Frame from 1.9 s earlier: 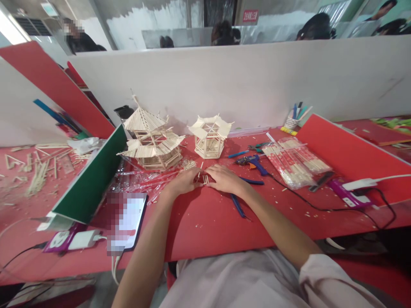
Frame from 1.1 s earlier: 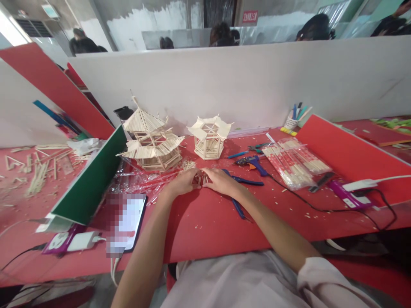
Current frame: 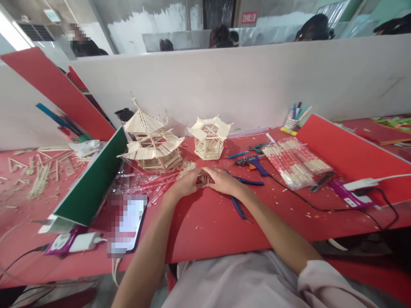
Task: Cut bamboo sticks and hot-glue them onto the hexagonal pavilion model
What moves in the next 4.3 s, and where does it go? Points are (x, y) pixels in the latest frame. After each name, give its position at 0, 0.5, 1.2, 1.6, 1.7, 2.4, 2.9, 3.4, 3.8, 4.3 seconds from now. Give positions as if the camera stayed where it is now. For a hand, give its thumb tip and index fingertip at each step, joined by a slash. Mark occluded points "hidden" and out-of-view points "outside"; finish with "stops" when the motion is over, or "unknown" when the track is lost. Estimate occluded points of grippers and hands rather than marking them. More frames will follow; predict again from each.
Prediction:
short bamboo stick: hidden hidden hidden hidden hidden (205, 172) (203, 172) (202, 171) (201, 171) (197, 168)
left hand: (203, 185)/(206, 176) (203, 185)/(206, 176) (202, 185)/(204, 177) (203, 185)/(204, 177) (203, 185)/(204, 178) (205, 176)/(204, 175) (204, 180)/(205, 176) (200, 174)/(201, 173) (199, 175)/(199, 171) (196, 173)/(195, 176)
right hand: (205, 185)/(199, 168) (205, 185)/(199, 168) (205, 185)/(198, 171) (205, 185)/(199, 171) (204, 186)/(198, 171) (211, 173)/(205, 165) (212, 172)/(206, 166) (211, 173)/(206, 167) (212, 172)/(206, 168) (206, 184)/(202, 175)

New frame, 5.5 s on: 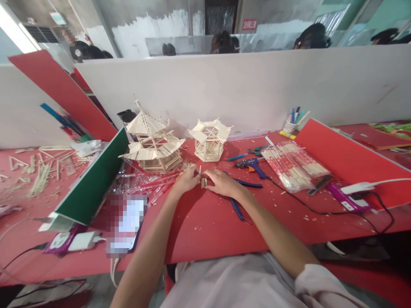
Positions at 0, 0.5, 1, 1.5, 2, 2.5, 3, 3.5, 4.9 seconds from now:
short bamboo stick: (200, 171) (200, 171) (198, 172) (197, 171) (198, 165) (209, 165) (217, 163) stops
left hand: (199, 175)/(198, 177) (199, 175)/(197, 177) (198, 176)/(195, 178) (199, 175)/(195, 177) (198, 170)/(197, 173) (206, 175)/(206, 169) (207, 187)/(210, 177) (210, 176)/(213, 166) (214, 173)/(212, 176)
right hand: (205, 186)/(201, 177) (205, 186)/(201, 177) (205, 186)/(199, 178) (203, 188)/(199, 178) (203, 180)/(201, 170) (209, 173)/(208, 167) (215, 167)/(217, 166) (212, 170)/(214, 167) (209, 170)/(212, 169)

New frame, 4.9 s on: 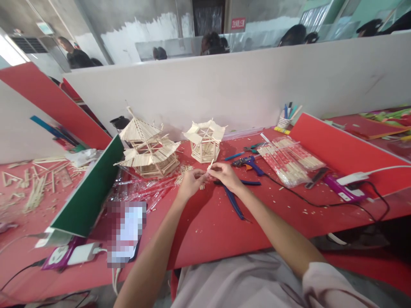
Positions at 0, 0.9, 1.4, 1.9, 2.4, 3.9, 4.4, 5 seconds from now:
blue-handled cutting pliers: (229, 190) (229, 190) (229, 190) (229, 190) (229, 190) (223, 175) (218, 178) (218, 178)
short bamboo stick: (211, 166) (209, 170) (209, 170) (208, 171) (209, 172) (199, 168) (202, 172) (202, 173)
left hand: (212, 174)/(209, 177) (209, 175)/(208, 176) (206, 176)/(209, 176) (207, 178)/(209, 179) (208, 178)/(209, 180) (204, 175)/(200, 177) (207, 178)/(202, 181) (207, 180)/(202, 181)
right hand: (206, 172)/(209, 171) (204, 172)/(207, 174) (205, 171)/(207, 175) (204, 173)/(206, 175) (206, 174)/(208, 176) (221, 173)/(220, 176) (215, 177)/(222, 185) (214, 178)/(223, 185)

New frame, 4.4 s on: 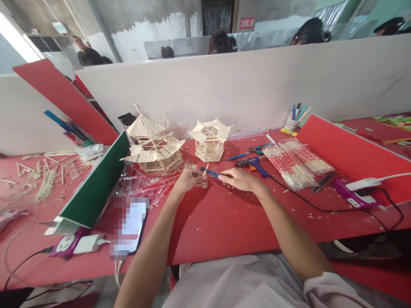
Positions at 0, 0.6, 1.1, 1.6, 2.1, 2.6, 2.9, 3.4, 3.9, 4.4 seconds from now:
blue-handled cutting pliers: (222, 177) (221, 177) (221, 177) (220, 177) (220, 173) (219, 175) (216, 178) (212, 177) (226, 173) (229, 185)
left hand: (210, 177)/(205, 179) (210, 178)/(205, 180) (206, 178)/(204, 180) (205, 178)/(203, 180) (201, 177)/(196, 182) (203, 174)/(207, 163) (203, 178)/(207, 171) (203, 177)/(204, 170) (200, 181)/(202, 179) (201, 190)/(205, 180)
right hand: (218, 176)/(225, 184) (217, 177)/(226, 185) (216, 178)/(225, 187) (214, 178)/(221, 187) (216, 171)/(221, 180) (215, 176)/(223, 182) (212, 179)/(224, 184) (209, 178)/(220, 185) (222, 173)/(231, 170) (219, 182)/(225, 172)

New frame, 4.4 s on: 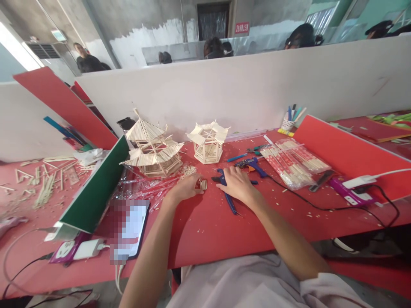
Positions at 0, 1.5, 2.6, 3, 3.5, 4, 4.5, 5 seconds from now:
long bamboo chopsticks in a clear sleeve: hidden hidden hidden hidden (291, 151) (294, 143) (283, 141) (293, 151)
left hand: (201, 192)/(205, 182) (185, 170)/(186, 165) (197, 175)/(200, 175) (198, 175)/(200, 176) stops
right hand: (218, 184)/(225, 173) (205, 188)/(202, 175) (277, 159)/(277, 155) (284, 157)/(278, 156) (280, 161)/(281, 164) (283, 152)/(281, 150) (284, 155)/(276, 144) (288, 159)/(284, 157)

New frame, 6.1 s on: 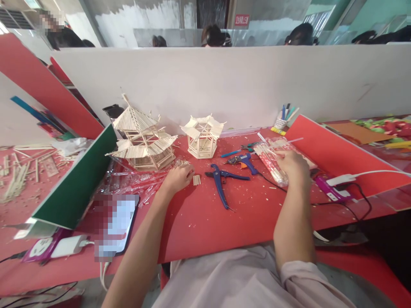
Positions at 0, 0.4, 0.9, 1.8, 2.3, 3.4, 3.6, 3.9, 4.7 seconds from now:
long bamboo chopsticks in a clear sleeve: (281, 146) (284, 139) (276, 152) (231, 162) (225, 162) (226, 162) (226, 162) (224, 161) (216, 156)
left hand: (192, 172)/(192, 175) (191, 172)/(192, 175) (192, 172)/(192, 175) (201, 172)/(203, 170) (192, 164)/(193, 166) (195, 168)/(197, 166) (191, 168)/(195, 167) (193, 169)/(195, 168) (186, 166)/(188, 166)
right hand: (278, 156)/(275, 153) (276, 155)/(273, 150) (272, 161)/(267, 156) (206, 171)/(204, 172) (221, 164)/(216, 165) (210, 167)/(208, 168) (217, 164)/(214, 166) (228, 160)/(223, 162) (258, 142)/(255, 147)

